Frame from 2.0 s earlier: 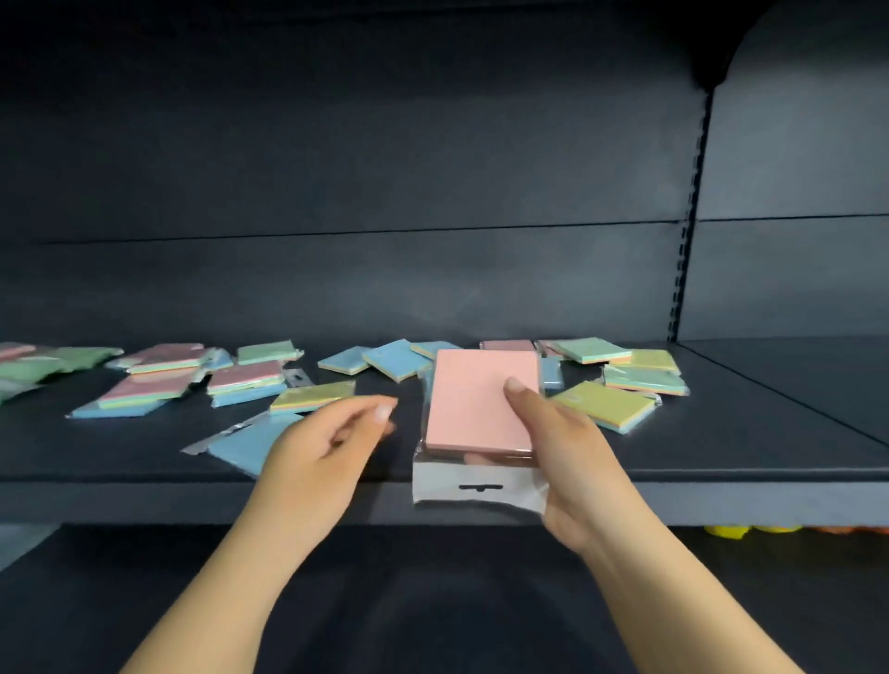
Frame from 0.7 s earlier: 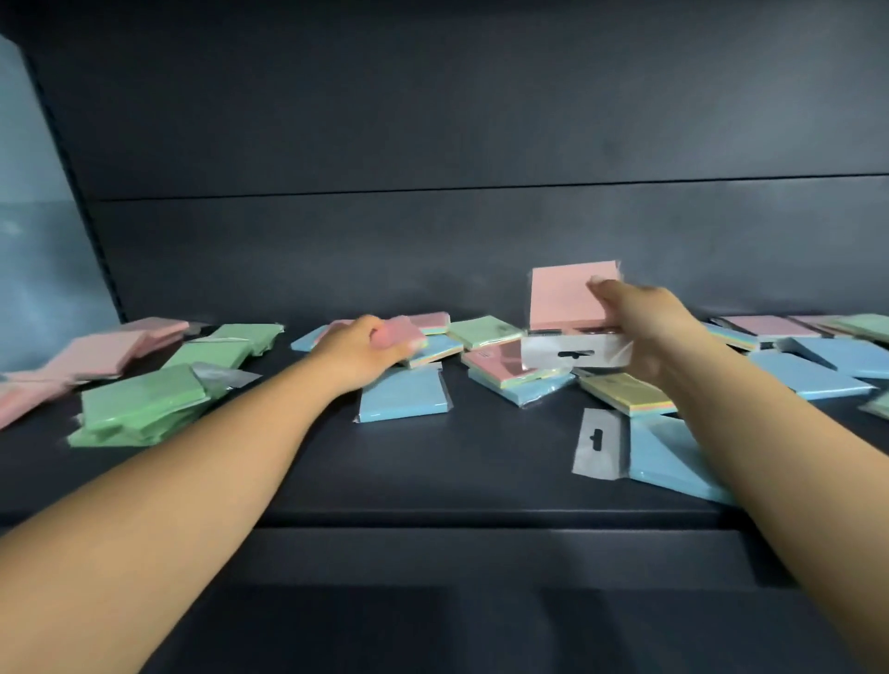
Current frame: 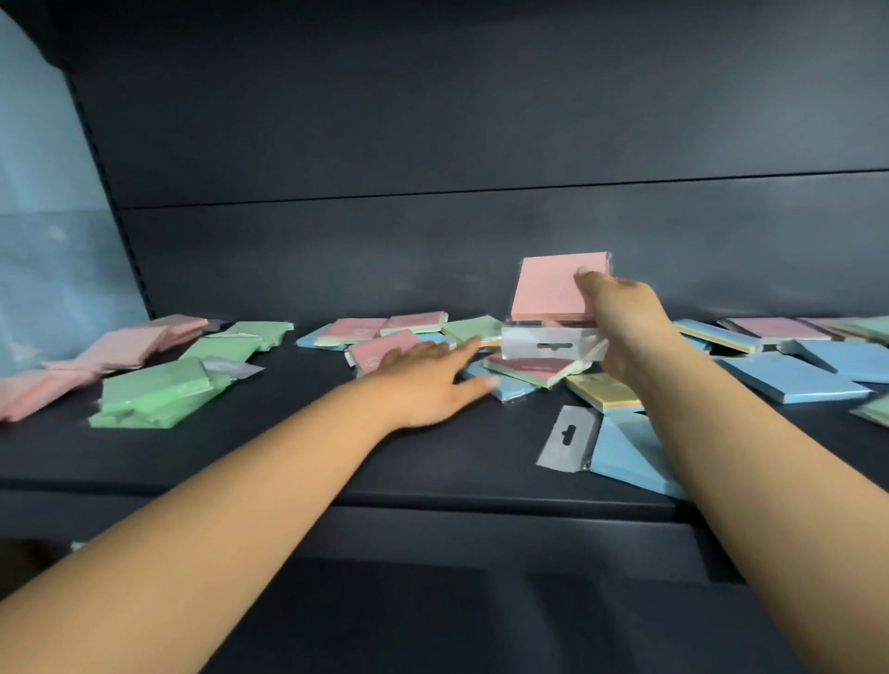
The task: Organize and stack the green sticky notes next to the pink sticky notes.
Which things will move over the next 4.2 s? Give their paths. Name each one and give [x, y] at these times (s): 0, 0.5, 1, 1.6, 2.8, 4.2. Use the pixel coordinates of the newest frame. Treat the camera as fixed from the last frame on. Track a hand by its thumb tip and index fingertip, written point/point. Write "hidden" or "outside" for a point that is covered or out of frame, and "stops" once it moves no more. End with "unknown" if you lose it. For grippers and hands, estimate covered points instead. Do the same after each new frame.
pink sticky note pack with hang tab: [558, 295] [393, 317] [19, 360] [4, 371] [18, 386] [18, 386]
left hand: [491, 375]/[480, 333] [199, 405]/[197, 422] outside outside [56, 379]/[55, 413] outside
right hand: [575, 271]/[566, 290] [402, 293]/[394, 301] [15, 354]/[12, 349] [25, 344]/[25, 371] [229, 404]/[254, 402] outside

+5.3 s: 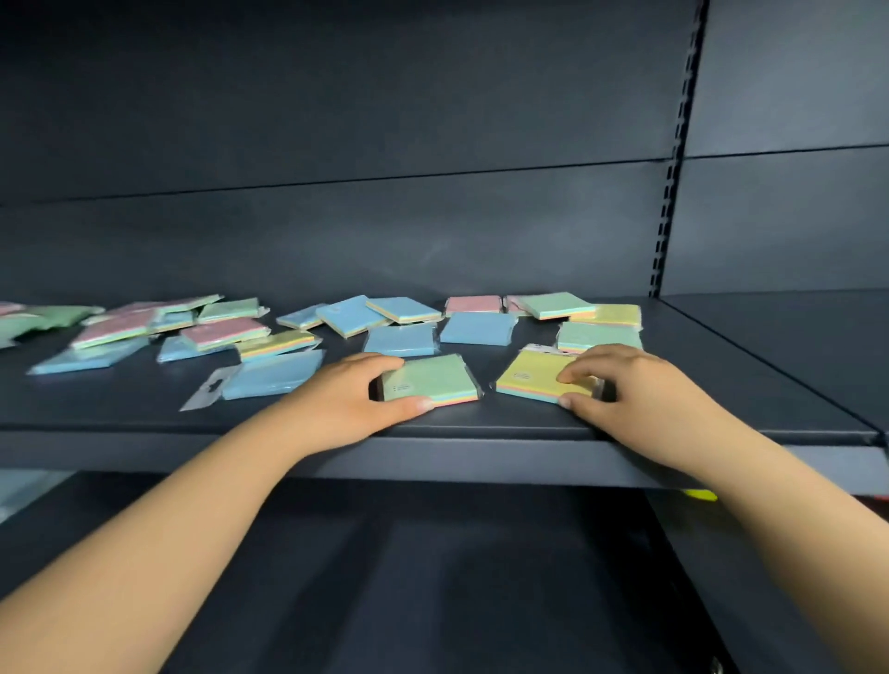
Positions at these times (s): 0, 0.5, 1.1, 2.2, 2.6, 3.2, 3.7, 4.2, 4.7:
blue sticky note pack with hang tab: [271, 374] [285, 374] [290, 382] outside hidden outside outside outside outside
blue sticky note pack: [401, 341] [401, 341] [392, 344] outside outside outside [25, 271] [95, 284] [160, 287]
left hand: [432, 395]/[413, 349] [299, 389]/[294, 357] [276, 390]/[260, 387] outside unknown
right hand: [551, 389]/[546, 370] [401, 326]/[419, 335] [378, 347]/[418, 333] outside outside outside [28, 270]/[49, 272] [100, 290]/[110, 295] [171, 287]/[195, 302]

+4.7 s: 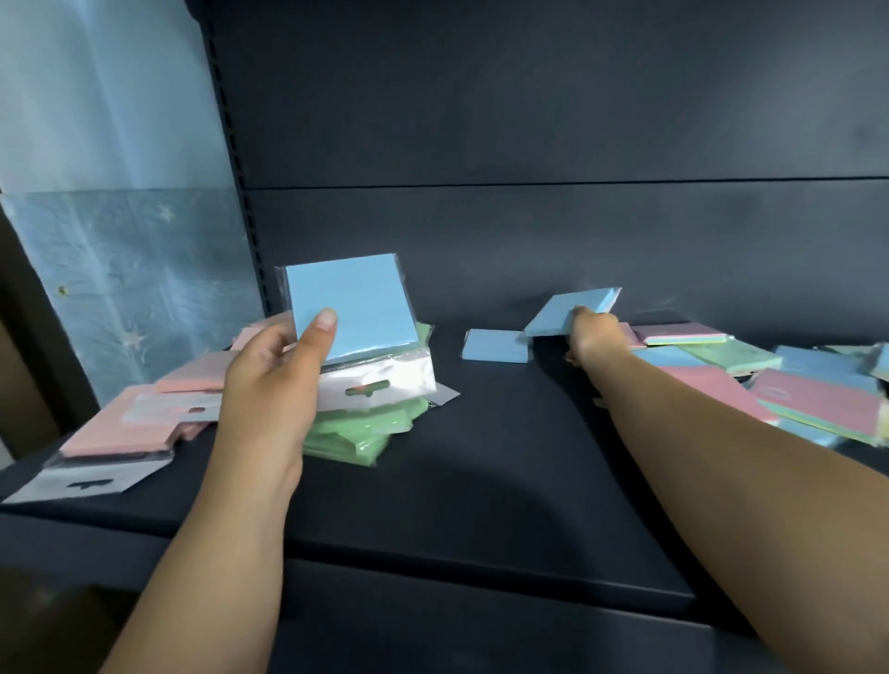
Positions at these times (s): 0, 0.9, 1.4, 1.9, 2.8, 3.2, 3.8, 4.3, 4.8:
blue sticky note pack with hang tab: [350, 308] [348, 320] [524, 368] [539, 402] stops
blue sticky note pack: [569, 311] [481, 349] [481, 349] [481, 349] [481, 349] [481, 349] [481, 349] hidden hidden
blue sticky note pack with hang tab: [821, 487] [821, 487] [821, 487] [821, 487] [804, 488] [808, 540] [715, 479] [522, 354] [471, 361]
blue sticky note pack: [808, 432] [808, 432] [808, 432] [808, 432] [808, 432] outside outside [733, 348] [562, 381]
left hand: [325, 303]/[345, 334] [338, 298]/[339, 327] [459, 383]/[466, 396] [615, 401]/[590, 401] [863, 516]/[755, 464] [846, 528]/[784, 526] [804, 493]/[714, 468] [520, 349]/[539, 367] [474, 298]/[486, 324]
right hand: [579, 311]/[578, 329] [525, 297]/[529, 331] [549, 333]/[549, 370] [734, 363]/[747, 378] outside outside outside [758, 358]/[766, 345] [575, 351]/[578, 358]

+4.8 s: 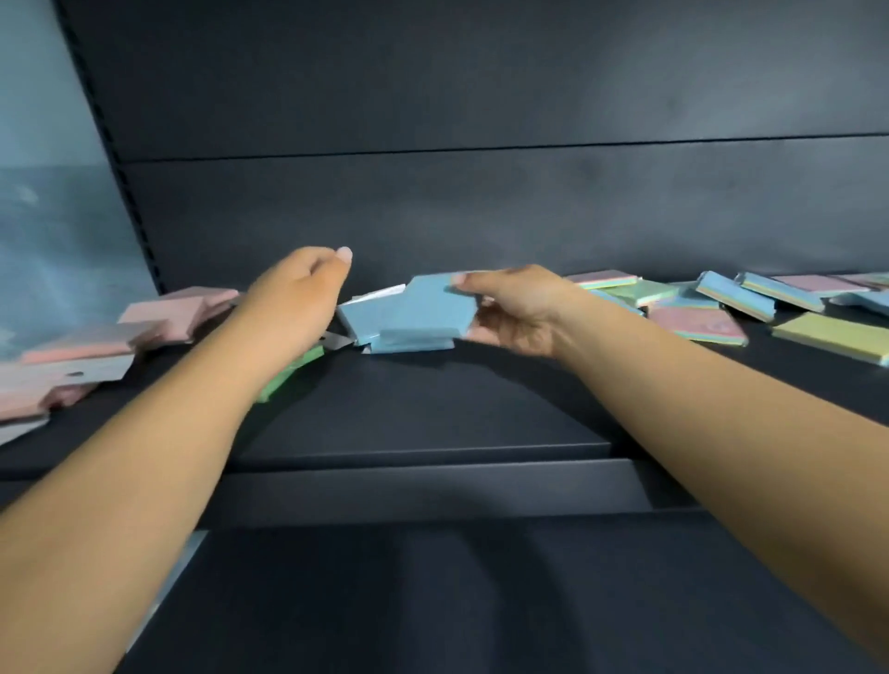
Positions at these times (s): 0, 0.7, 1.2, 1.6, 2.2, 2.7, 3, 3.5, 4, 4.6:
blue sticky note pack: [431, 307] [416, 337] [406, 359] stops
blue sticky note pack: [870, 302] [870, 302] [870, 302] [870, 302] outside outside outside outside outside [730, 237]
pink-topped multicolor note pad: [696, 324] [696, 324] [696, 324] [696, 324] [696, 324] [696, 324] [696, 324] [696, 324] [704, 344] [700, 351]
left hand: [344, 237]/[361, 263] [556, 272]/[539, 292] [738, 266]/[695, 296] [737, 253]/[707, 286] [714, 246]/[687, 271] [753, 267]/[742, 299] [859, 242]/[788, 277] [880, 267]/[812, 288] [691, 314]/[624, 289] [705, 342]/[649, 328]
right hand: [445, 285]/[447, 289] [736, 240]/[747, 264] [808, 252]/[849, 270] [872, 264]/[873, 286] [885, 269]/[881, 265] outside outside outside outside [726, 227]/[734, 222]

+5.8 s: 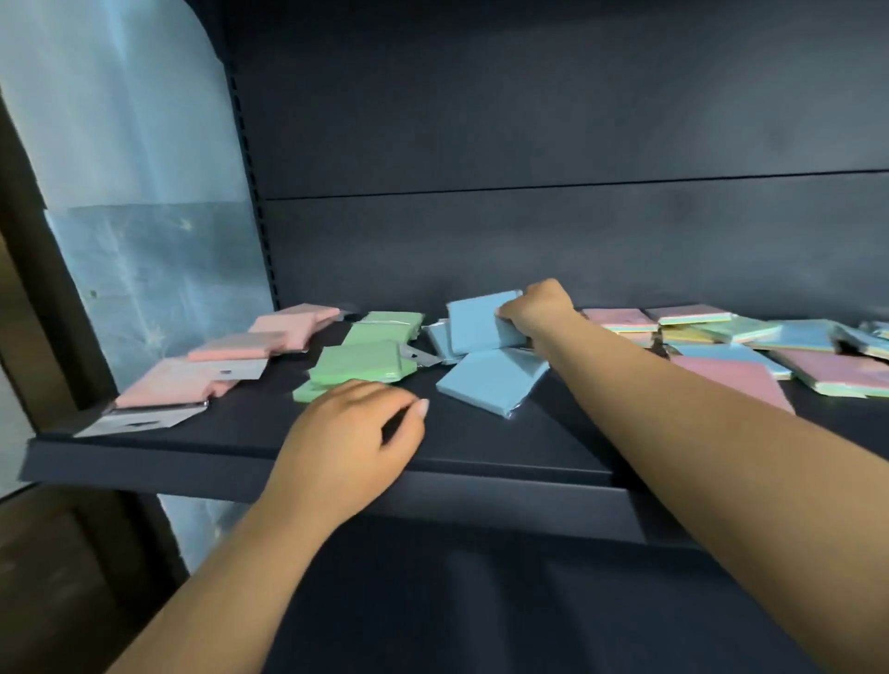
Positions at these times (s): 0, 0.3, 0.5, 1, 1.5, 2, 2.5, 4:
pink-topped multicolor note pad: [736, 379] [736, 379] [736, 379] [736, 379] [720, 386] [692, 369] [667, 303] [617, 295]
pink-topped multicolor note pad: [617, 318] [617, 318] [617, 318] [617, 318] [617, 318] [617, 318] [617, 318] [666, 320]
left hand: [423, 400]/[413, 427] [427, 378]/[426, 383] [437, 372]/[436, 376] [679, 348]/[635, 379] [743, 380]/[642, 374] [689, 373]/[640, 348] [632, 292]/[630, 293] [585, 299]/[596, 294]
right hand: [494, 310]/[509, 310] [501, 316]/[528, 333] [535, 298]/[550, 320] [756, 329]/[799, 367] [844, 331]/[873, 353] [802, 320]/[837, 339] [697, 324]/[709, 342] [650, 331]/[655, 317]

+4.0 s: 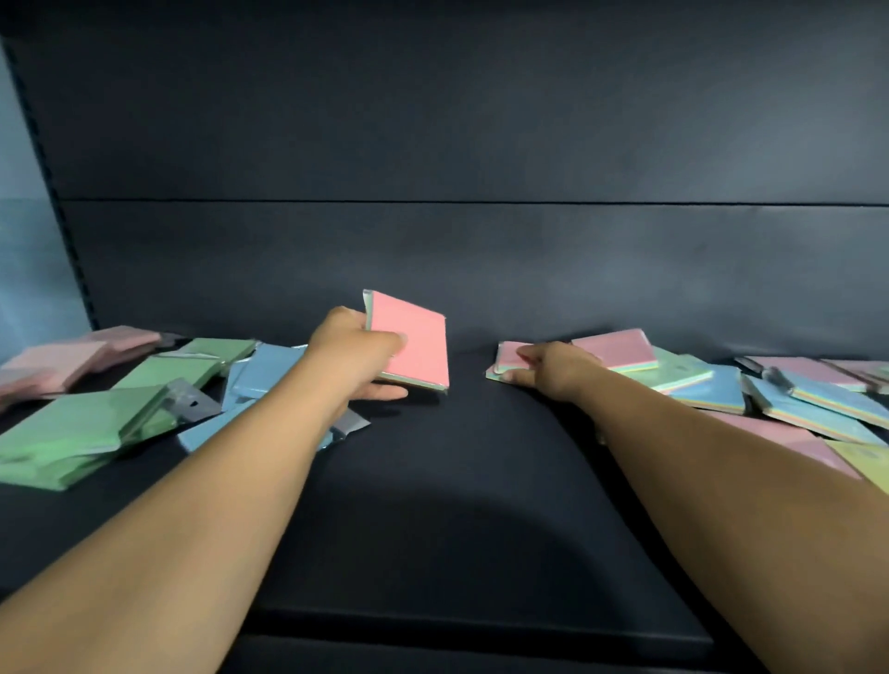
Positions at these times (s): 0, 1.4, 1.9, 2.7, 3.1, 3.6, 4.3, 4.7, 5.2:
pink-topped multicolor note pad: [407, 341] [461, 373] [472, 381] stops
pink-topped multicolor note pad: [515, 356] [473, 358] stops
pink-topped multicolor note pad: hidden [542, 378] [511, 364] [442, 389] [428, 397] stops
pink-topped multicolor note pad: [615, 349] [615, 349] [615, 349] [591, 347] [491, 374] [435, 447] stops
pink-topped multicolor note pad: [778, 435] [778, 435] [778, 435] [778, 435] [778, 435] [778, 435] [778, 435] [804, 457] [808, 379]
left hand: [400, 337]/[403, 333] [446, 357]/[443, 366] [487, 324]/[487, 361] [417, 389]/[411, 403] [420, 431]/[401, 397] [417, 575]/[404, 623] [880, 448]/[790, 473] [851, 458]/[713, 448] [803, 371]/[783, 367]
right hand: [498, 368]/[516, 349] [518, 348]/[527, 336] [494, 350]/[503, 370] [617, 364]/[627, 354] [525, 394]/[504, 382] [585, 488]/[578, 507] outside outside [835, 359]/[871, 369]

